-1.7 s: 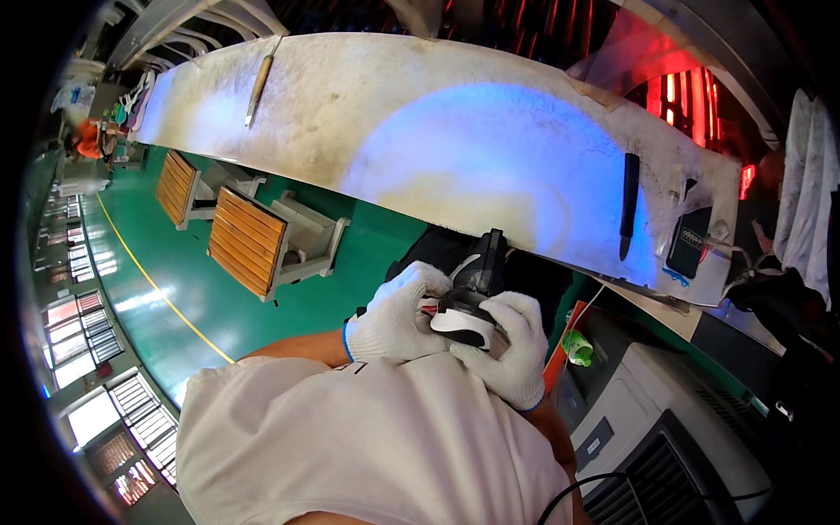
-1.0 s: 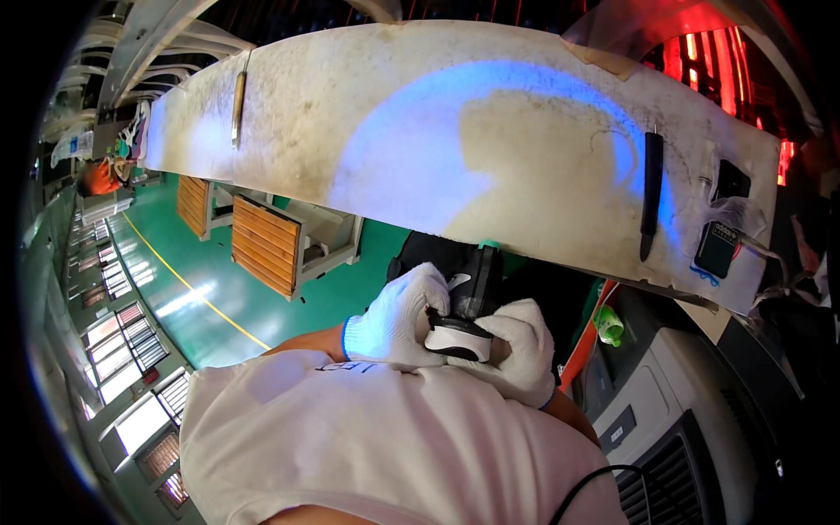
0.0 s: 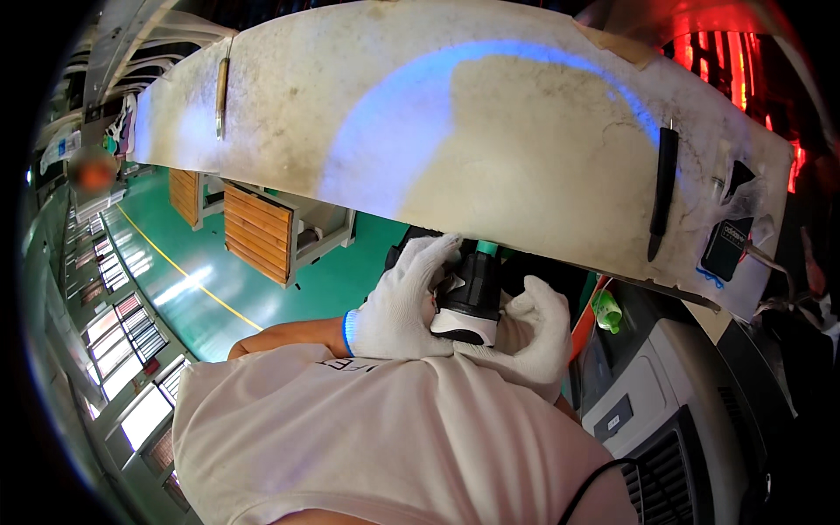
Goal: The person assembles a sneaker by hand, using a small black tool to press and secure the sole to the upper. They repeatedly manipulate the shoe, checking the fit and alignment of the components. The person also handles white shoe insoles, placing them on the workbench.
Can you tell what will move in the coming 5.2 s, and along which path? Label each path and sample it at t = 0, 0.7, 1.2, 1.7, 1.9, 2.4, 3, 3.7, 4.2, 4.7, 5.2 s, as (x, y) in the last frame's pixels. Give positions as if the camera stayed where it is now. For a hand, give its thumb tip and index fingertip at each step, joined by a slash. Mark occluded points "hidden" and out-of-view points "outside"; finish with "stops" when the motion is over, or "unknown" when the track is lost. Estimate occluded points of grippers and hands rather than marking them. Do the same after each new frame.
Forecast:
black and red sneaker with white sole: (470, 297) (443, 323) (408, 247) (406, 206) (411, 196) (411, 198) (416, 234) (447, 218) (429, 208) (426, 234) (416, 215)
black-handled knife tool: (663, 192) (663, 192) (651, 178) (639, 164) (583, 193) (534, 192) (511, 229) (572, 233) (555, 215) (496, 259) (461, 176)
left hand: (462, 329)/(457, 240) (455, 351)/(434, 320) (383, 293)/(361, 221) (367, 269)/(348, 160) (362, 259)/(351, 150) (385, 252)/(384, 157) (427, 275)/(425, 203) (429, 269)/(441, 198) (433, 264)/(431, 200) (447, 286)/(416, 240) (442, 264)/(394, 197)
right hand: (460, 346)/(517, 288) (430, 370)/(469, 281) (604, 177)/(663, 145) (620, 153)/(641, 143) (582, 122)/(567, 119) (640, 75)/(567, 94) (647, 93)/(572, 118) (687, 109)/(611, 142) (661, 143)/(646, 168) (623, 130)/(564, 197) (555, 40)/(520, 96)

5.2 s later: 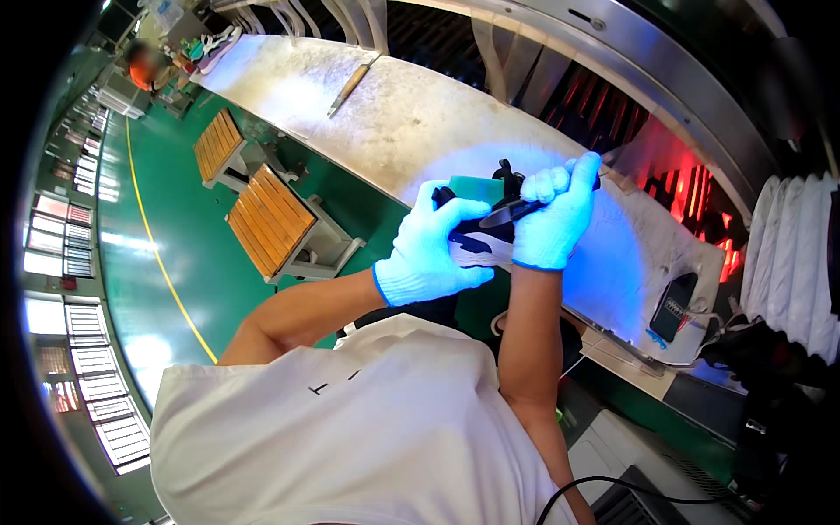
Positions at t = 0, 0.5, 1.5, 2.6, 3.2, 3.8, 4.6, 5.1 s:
black and red sneaker with white sole: (486, 227) (482, 234) (484, 229) (526, 234) (537, 232) (558, 244) (531, 240) (530, 242)
black-handled knife tool: (535, 202) (551, 208) (515, 214) (571, 260) (591, 243) (588, 261) (597, 250) (599, 261)
left hand: (482, 271)/(481, 208) (466, 267)/(461, 214) (483, 264)/(482, 217) (497, 267)/(523, 206) (525, 271)/(538, 227) (542, 289)/(583, 221) (512, 276)/(559, 186) (508, 278)/(568, 206)
right hand: (594, 157)/(571, 177) (602, 146)/(570, 169) (580, 163)/(547, 181) (528, 262)/(563, 232) (564, 230)/(574, 223) (584, 224)/(573, 225) (568, 225)/(577, 223) (651, 242)/(631, 242)

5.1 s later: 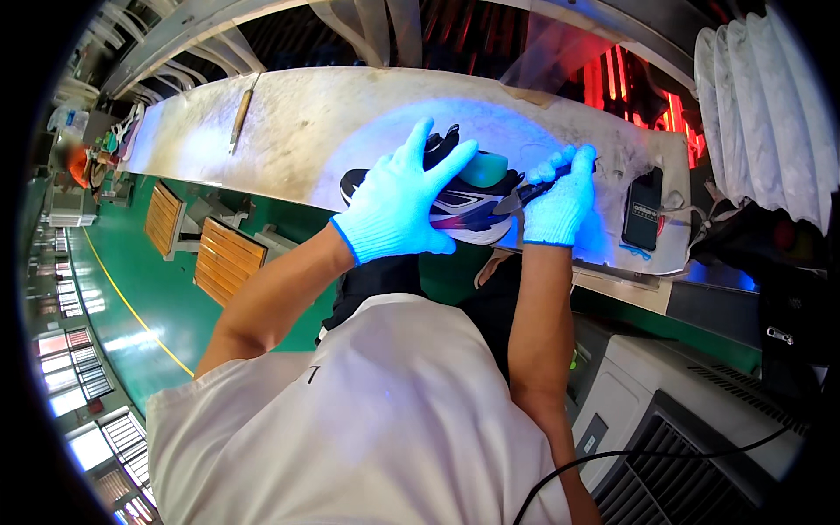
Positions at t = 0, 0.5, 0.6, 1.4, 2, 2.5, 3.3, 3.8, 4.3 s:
black and red sneaker with white sole: (446, 197) (450, 197) (443, 196) (445, 205) (441, 207) (439, 213) (435, 215) (425, 210) (415, 205)
black-handled knife tool: (538, 188) (538, 193) (524, 196) (551, 247) (513, 252) (512, 255) (532, 267) (506, 236) (487, 217)
left hand: (441, 242)/(472, 143) (450, 230)/(474, 138) (465, 227)/(478, 135) (454, 229)/(474, 152) (470, 240)/(471, 167) (455, 241)/(472, 177) (448, 246)/(472, 175) (451, 234)/(473, 176) (434, 231)/(467, 163)
right hand: (590, 148)/(566, 156) (606, 167)/(562, 159) (605, 165)/(562, 168) (553, 205)/(548, 192) (476, 234)/(490, 224) (474, 238)/(490, 225) (524, 212)/(542, 205) (522, 175)/(521, 168) (485, 163)/(496, 158)

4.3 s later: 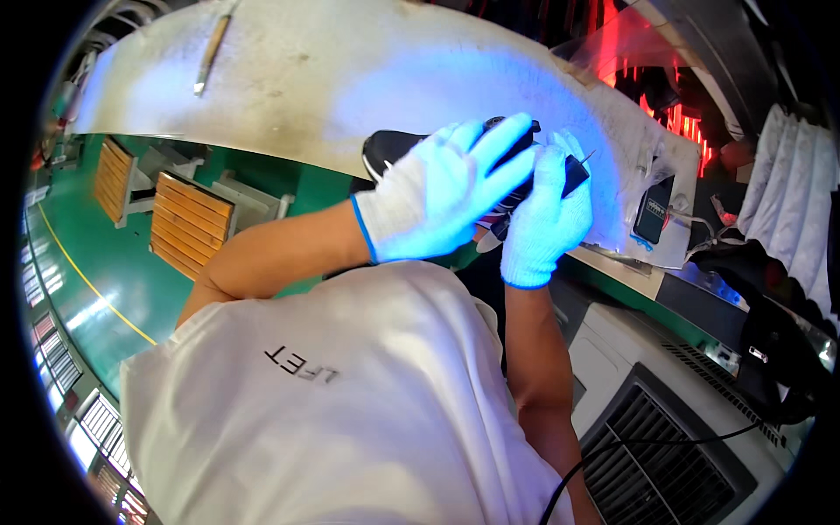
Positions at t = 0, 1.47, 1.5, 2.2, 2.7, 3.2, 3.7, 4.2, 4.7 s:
black and red sneaker with white sole: (459, 177) (474, 178) (475, 179) (469, 207) (472, 183) (466, 179) (466, 176) (457, 169) (453, 169)
black-handled knife tool: (538, 203) (538, 222) (538, 224) (546, 252) (526, 229) (528, 232) (530, 206) (527, 199) (520, 191)
left hand: (479, 210)/(540, 148) (485, 221)/(473, 126) (485, 223)/(474, 128) (477, 244)/(479, 148) (482, 228)/(507, 156) (485, 233)/(506, 189) (488, 238)/(507, 192) (475, 231)/(492, 218) (476, 235)/(496, 227)
right hand: (552, 149)/(552, 140) (572, 169)/(556, 178) (567, 168)/(551, 176) (566, 217)/(556, 213) (544, 184)/(525, 188) (549, 186)/(529, 182) (517, 171)/(502, 165) (492, 182)/(484, 171) (487, 164)/(469, 159)

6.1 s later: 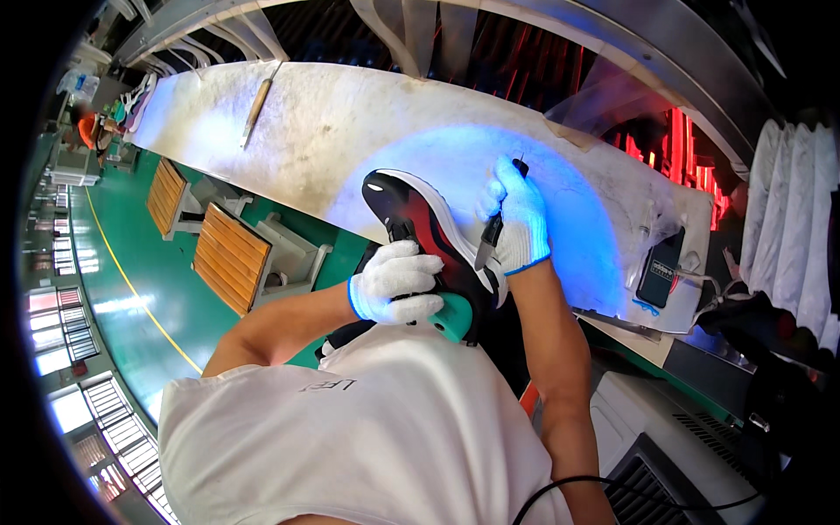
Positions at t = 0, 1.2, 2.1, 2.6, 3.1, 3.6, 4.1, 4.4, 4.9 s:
black and red sneaker with white sole: (430, 249) (433, 249) (465, 364) (495, 345) (527, 342) (534, 342) (517, 335) (527, 366) (534, 365)
black-handled knife tool: (499, 217) (539, 195) (567, 206) stops
left hand: (432, 304)/(438, 300) (432, 300)/(438, 296) (447, 329)/(464, 313) (480, 321)/(501, 294) (500, 326)/(505, 310) (500, 339)/(508, 319) (492, 307)/(506, 300) (531, 344)/(538, 329) (528, 359)/(545, 332)
right hand: (498, 157)/(496, 172) (531, 140)/(532, 148) (465, 408)/(503, 396) (494, 384)/(515, 378) (558, 369)/(581, 347) (575, 349)/(583, 343) (524, 388)/(562, 331) (516, 409)/(555, 388) (515, 405)/(550, 389)

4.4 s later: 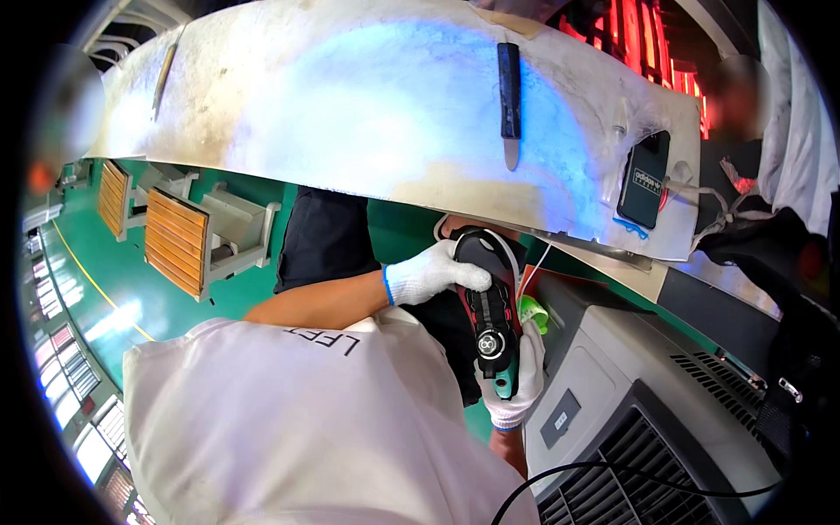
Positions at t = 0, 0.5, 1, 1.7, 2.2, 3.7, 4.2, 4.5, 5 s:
black and red sneaker with white sole: (490, 308) (499, 306) (492, 301) (534, 316) (511, 317) (485, 331) (457, 331) (452, 326) (498, 330)
left hand: (489, 282)/(500, 263) (489, 300)/(509, 266) (492, 286)/(512, 249) (527, 281)/(536, 264) (517, 286)/(525, 255) (496, 307)/(501, 288) (442, 317)/(479, 292) (437, 306)/(487, 289) (490, 298)/(539, 273)
right hand: (484, 361)/(527, 334) (484, 355)/(522, 335) (474, 343)/(516, 330) (541, 355)/(573, 324) (506, 356)/(546, 331) (455, 385)/(491, 353) (397, 389)/(441, 363) (379, 385)/(435, 360) (480, 396)/(524, 353)

